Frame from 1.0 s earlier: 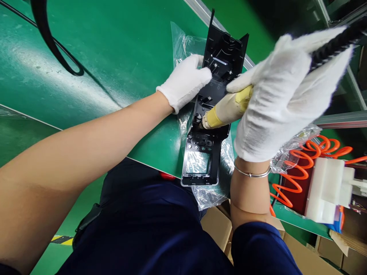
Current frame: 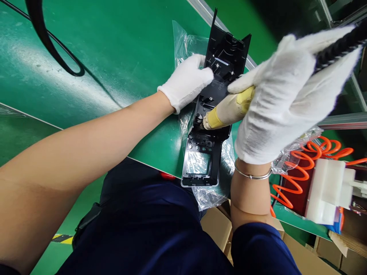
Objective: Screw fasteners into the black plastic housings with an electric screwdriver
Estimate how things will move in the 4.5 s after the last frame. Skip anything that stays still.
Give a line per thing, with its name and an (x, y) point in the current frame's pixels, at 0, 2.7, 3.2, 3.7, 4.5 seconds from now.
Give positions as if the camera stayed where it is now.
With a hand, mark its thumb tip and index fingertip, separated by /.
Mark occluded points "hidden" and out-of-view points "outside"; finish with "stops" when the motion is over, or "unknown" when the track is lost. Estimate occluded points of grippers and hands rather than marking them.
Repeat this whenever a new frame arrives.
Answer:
yellow-handled corded soldering iron: (245, 101) (244, 99) (244, 101) (293, 120) (253, 109)
long black plastic housing: (214, 107) hidden hidden (213, 117) (213, 117)

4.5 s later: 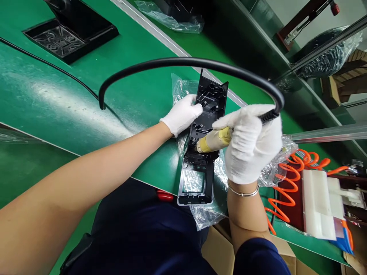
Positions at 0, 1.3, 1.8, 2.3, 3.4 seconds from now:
yellow-handled corded soldering iron: (224, 137) hidden (217, 147) (215, 145) hidden

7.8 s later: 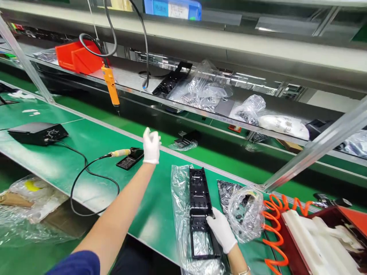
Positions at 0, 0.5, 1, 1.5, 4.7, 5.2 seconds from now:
long black plastic housing: (201, 212) (195, 211) (195, 212) (200, 217) (214, 264) (216, 267)
black plastic housing with clear bag: (186, 141) (186, 141) (178, 142) (156, 166) (163, 175) (163, 175)
right hand: (208, 217)/(201, 210) (209, 222)/(203, 210) (209, 221)/(204, 209) (209, 221)/(201, 212) outside outside

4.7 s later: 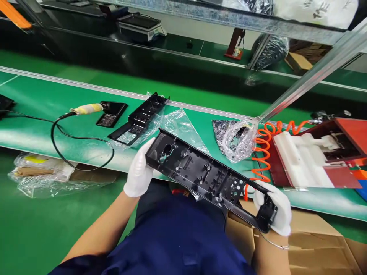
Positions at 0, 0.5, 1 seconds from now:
left hand: (141, 149)/(154, 138) (139, 157)/(148, 144) (137, 158)/(147, 144)
right hand: (257, 192)/(250, 186) (269, 192)/(253, 183) (254, 189)/(250, 181)

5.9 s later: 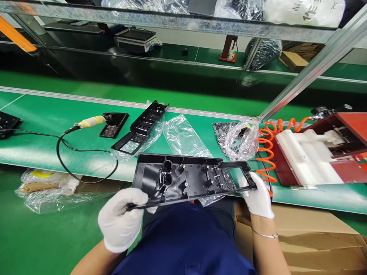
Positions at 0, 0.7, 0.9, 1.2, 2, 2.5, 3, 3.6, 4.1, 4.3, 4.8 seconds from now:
long black plastic housing: (192, 180) (193, 180) (199, 176) (210, 180) (210, 181) (208, 181) (204, 179) (204, 177) stops
left hand: (141, 208)/(144, 199) (137, 209)/(148, 197) (127, 193)/(137, 189) (116, 185)/(133, 186) (108, 189)/(129, 190) (107, 193)/(132, 193) (117, 193)/(133, 192) (130, 192)/(141, 191) (135, 195)/(143, 193) stops

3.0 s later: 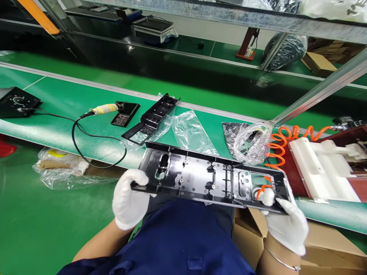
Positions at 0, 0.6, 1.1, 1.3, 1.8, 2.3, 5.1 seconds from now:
long black plastic housing: (212, 179) (211, 176) (210, 177) (210, 177) (209, 176) (209, 176) (195, 176)
left hand: (129, 182)/(142, 183) (140, 182)/(149, 182) (144, 186)/(151, 184) stops
right hand: (276, 200)/(272, 186) (264, 194)/(272, 172) (261, 193)/(267, 173) (261, 192)/(266, 173) (261, 193)/(266, 174) (260, 194)/(265, 172) (274, 205)/(283, 178)

